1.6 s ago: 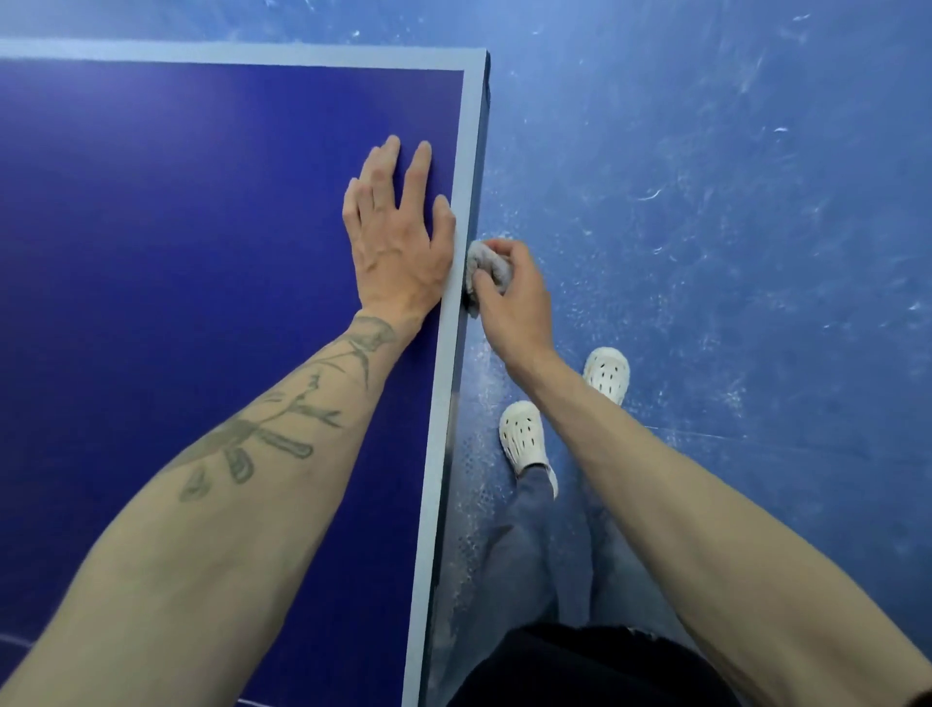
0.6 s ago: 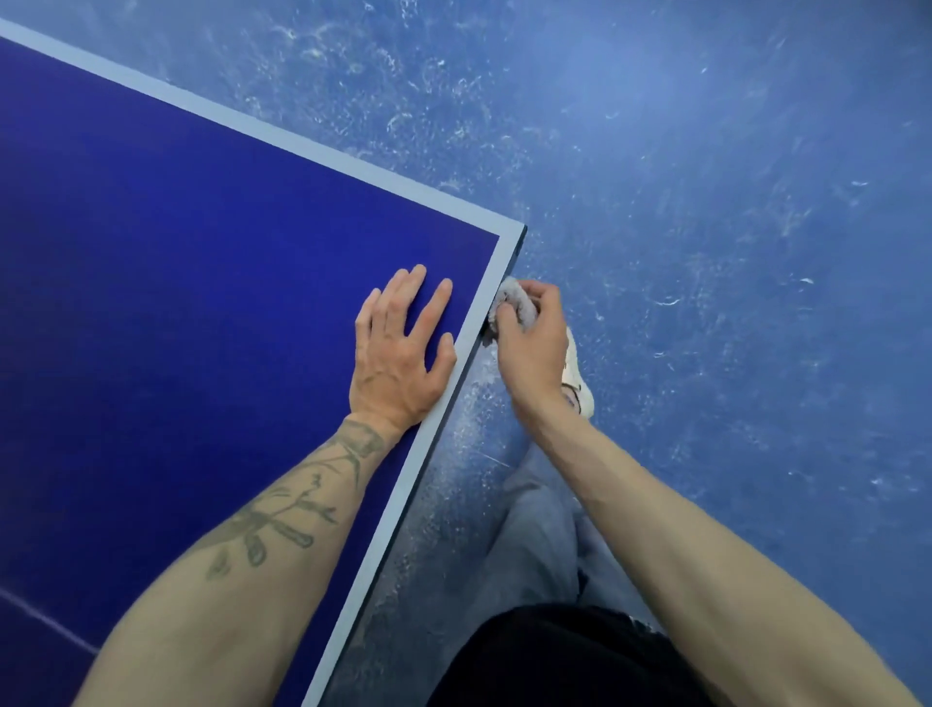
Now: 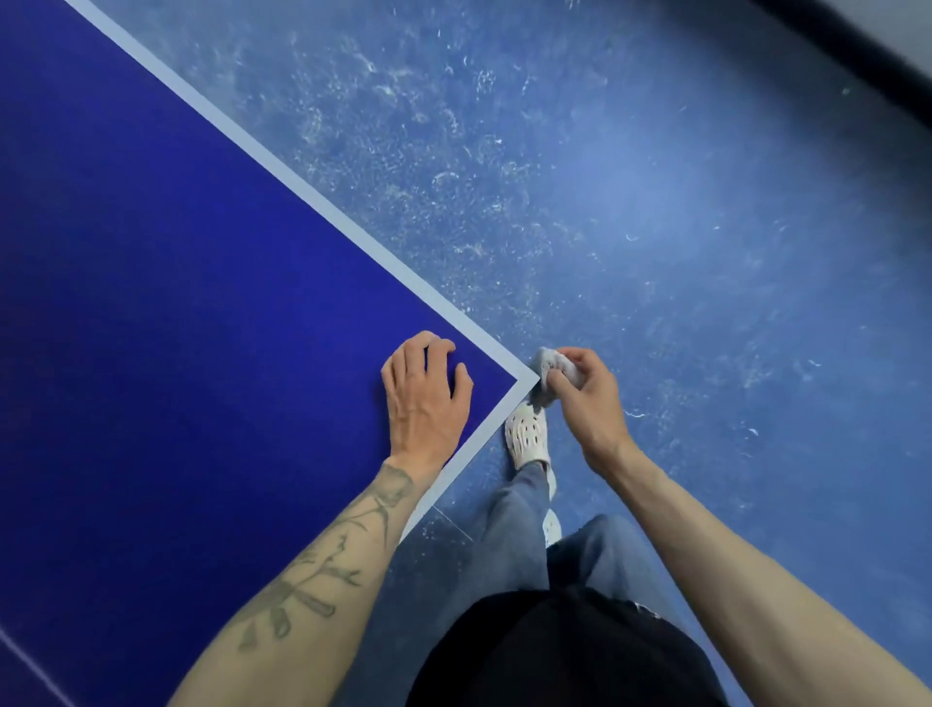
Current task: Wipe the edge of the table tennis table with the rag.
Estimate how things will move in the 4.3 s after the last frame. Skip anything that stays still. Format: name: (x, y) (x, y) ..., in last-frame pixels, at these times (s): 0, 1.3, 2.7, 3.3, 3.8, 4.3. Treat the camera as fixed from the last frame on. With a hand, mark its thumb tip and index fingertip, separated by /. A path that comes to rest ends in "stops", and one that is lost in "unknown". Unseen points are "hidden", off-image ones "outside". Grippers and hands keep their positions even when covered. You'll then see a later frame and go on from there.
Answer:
light grey rag: (552, 372) (436, 274) (244, 112) (210, 88) (122, 11) outside
left hand: (452, 366)/(445, 351) (352, 248)/(315, 223) (155, 76)/(128, 67) (151, 81)/(121, 71) (90, 25)/(69, 25) outside
right hand: (555, 378)/(553, 364) (438, 278)/(424, 272) (256, 119)/(236, 106) (217, 89)/(205, 82) (113, 14)/(114, 13) outside

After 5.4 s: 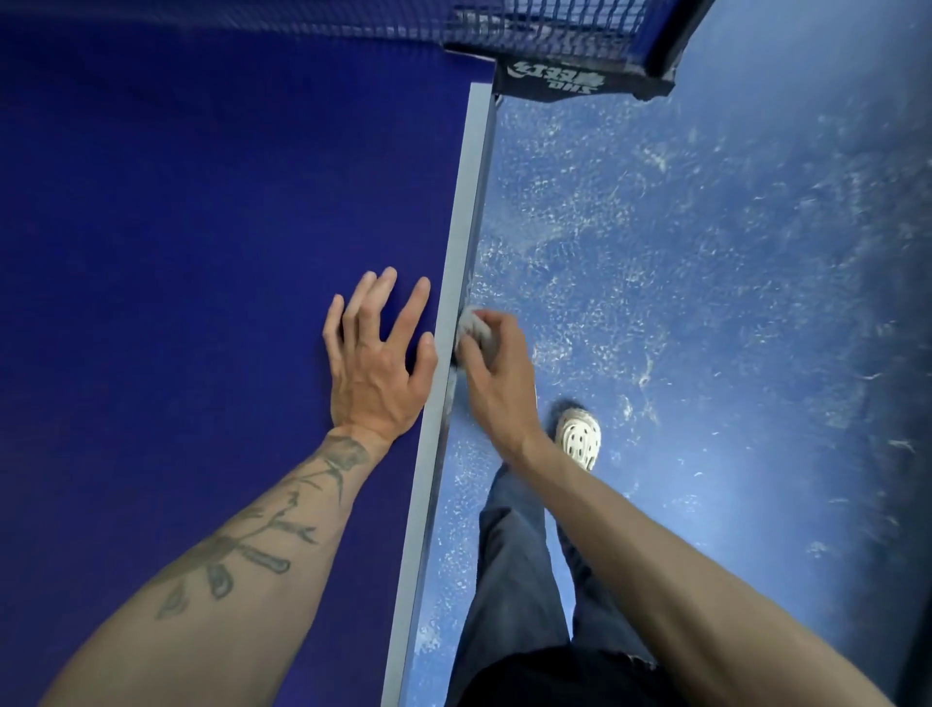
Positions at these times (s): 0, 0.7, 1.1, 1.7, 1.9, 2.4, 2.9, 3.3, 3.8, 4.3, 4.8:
light grey rag: (473, 334) (492, 240) (511, 103) outside outside outside outside outside outside outside outside
left hand: (417, 326)/(410, 276) (450, 111)/(437, 77) (448, 112)/(436, 75) outside outside outside outside outside outside outside outside
right hand: (464, 331)/(465, 314) (483, 234)/(485, 227) (510, 110)/(505, 91) outside outside outside outside outside outside outside outside

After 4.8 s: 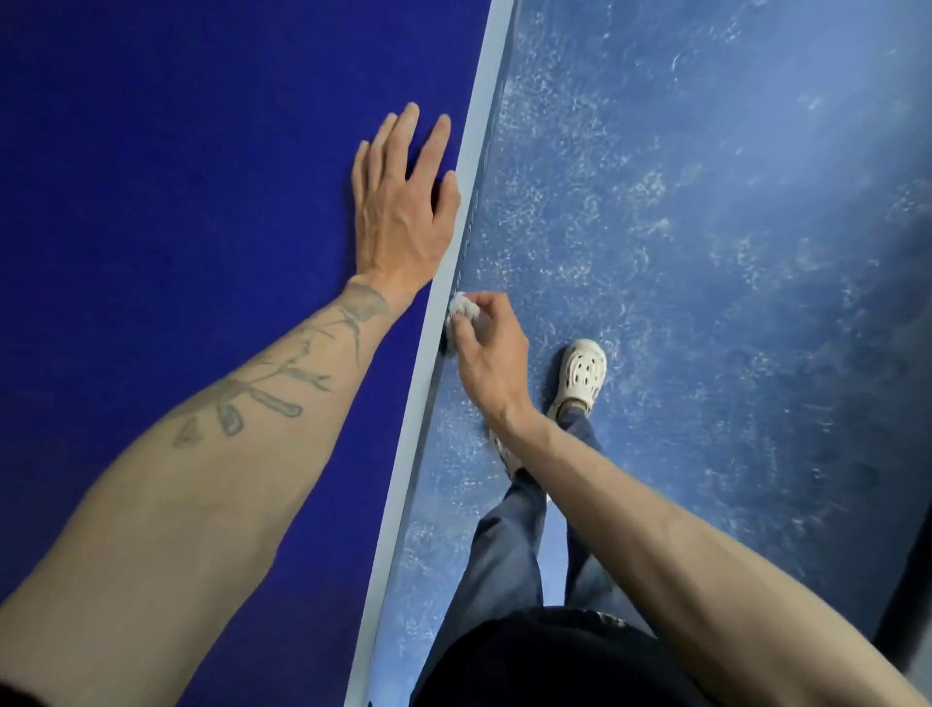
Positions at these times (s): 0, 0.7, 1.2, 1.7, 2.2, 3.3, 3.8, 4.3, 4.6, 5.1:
light grey rag: (463, 316) (501, 134) (505, 117) (522, 53) (533, 10) outside outside outside outside outside
left hand: (443, 174)/(435, 120) (440, 161)/(431, 100) (439, 160)/(428, 99) (463, 4)/outside outside outside outside outside outside outside
right hand: (458, 313)/(460, 314) (500, 123)/(501, 126) (499, 99)/(499, 106) (511, 34)/(513, 51) outside/(523, 0) outside outside outside outside outside

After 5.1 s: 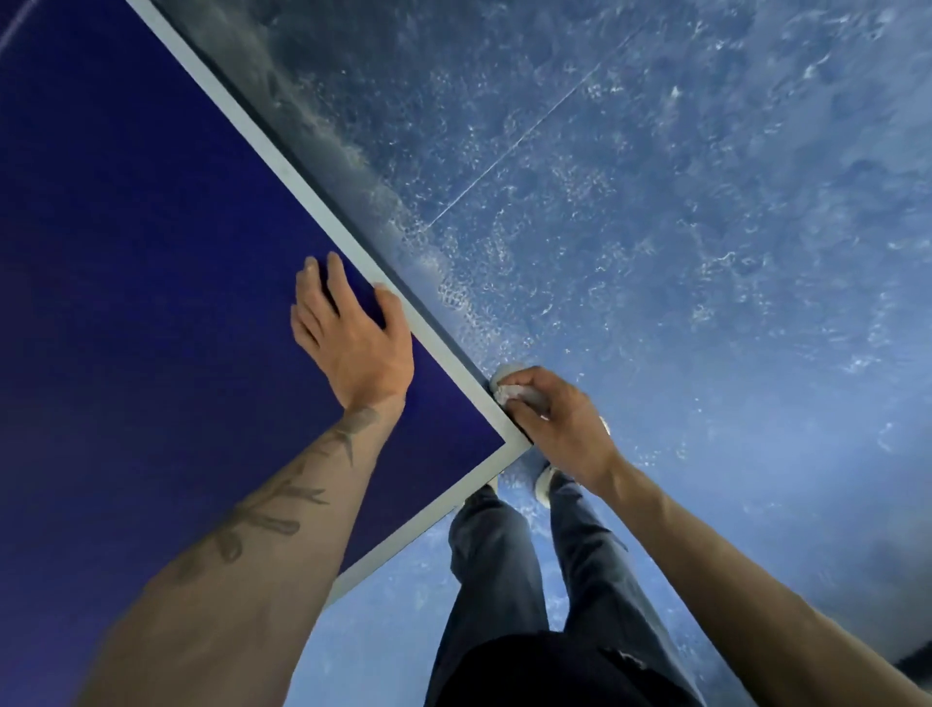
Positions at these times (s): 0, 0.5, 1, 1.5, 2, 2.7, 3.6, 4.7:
light grey rag: (518, 395) (472, 334) (397, 249) (330, 171) (263, 95) (203, 28) outside outside
left hand: (370, 288)/(327, 264) (373, 288)/(328, 259) (352, 269)/(320, 253) (221, 109)/(186, 92) (197, 86)/(152, 64) (185, 74)/(148, 58) outside outside
right hand: (514, 404)/(502, 396) (464, 343)/(454, 337) (391, 261)/(374, 247) (332, 185)/(315, 174) (260, 103)/(247, 93) (199, 32)/(187, 24) outside outside

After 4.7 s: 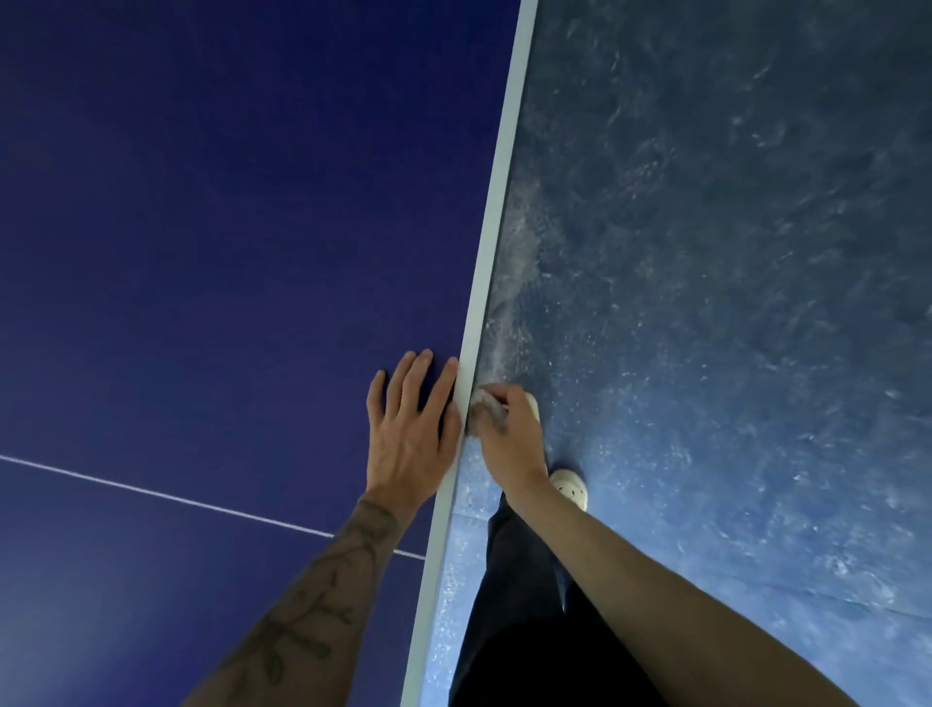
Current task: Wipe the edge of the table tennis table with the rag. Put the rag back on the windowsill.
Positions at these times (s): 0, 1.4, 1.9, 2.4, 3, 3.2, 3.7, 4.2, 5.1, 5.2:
light grey rag: (488, 408) (544, 82) outside outside outside outside (423, 14) (446, 274) outside outside
left hand: (444, 397)/(439, 359) (495, 133)/(486, 95) (509, 24)/outside outside (372, 119)/(346, 113) (376, 129)/(348, 124) (438, 164)/(402, 149) (466, 286)/(421, 303) outside outside
right hand: (478, 403)/(477, 390) (533, 83)/(535, 61) outside outside outside (350, 45)/(331, 44) (433, 81)/(419, 76) (417, 281)/(414, 277) outside outside

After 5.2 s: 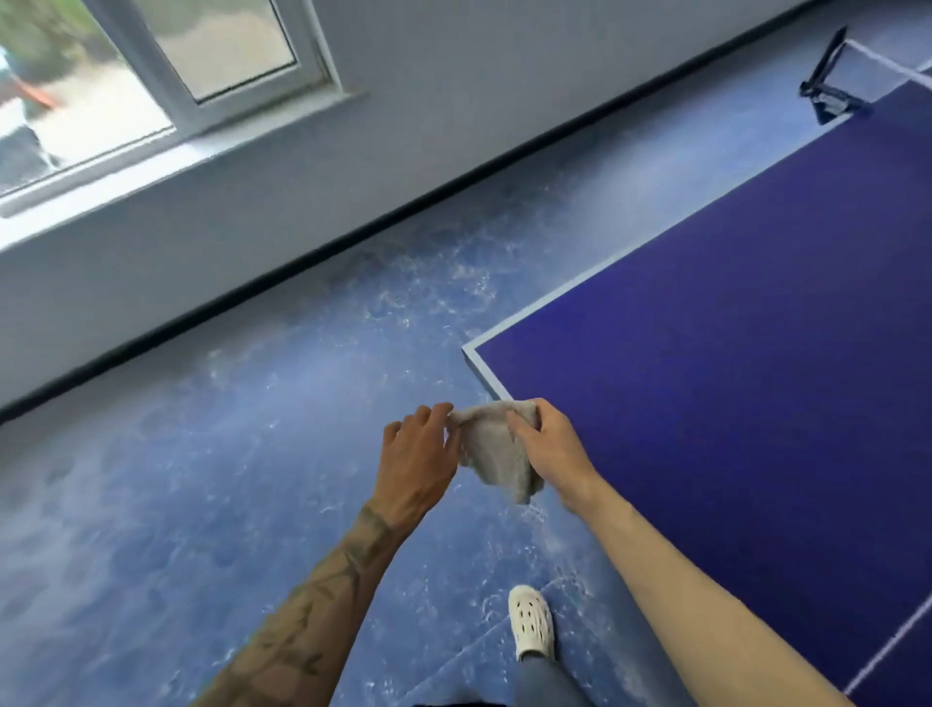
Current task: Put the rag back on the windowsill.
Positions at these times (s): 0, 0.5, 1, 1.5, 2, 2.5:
light grey rag: (497, 445) (375, 246) (335, 112) (301, 51) (296, 48) (307, 75)
left hand: (455, 426)/(449, 410) (310, 254)/(306, 258) (289, 131)/(283, 145) (266, 69)/(262, 85) (259, 51)/(257, 66) (277, 71)/(274, 84)
right hand: (510, 411)/(514, 423) (380, 216)/(385, 225) (338, 89)/(342, 98) (302, 32)/(305, 39) (293, 32)/(299, 42) (306, 66)/(307, 68)

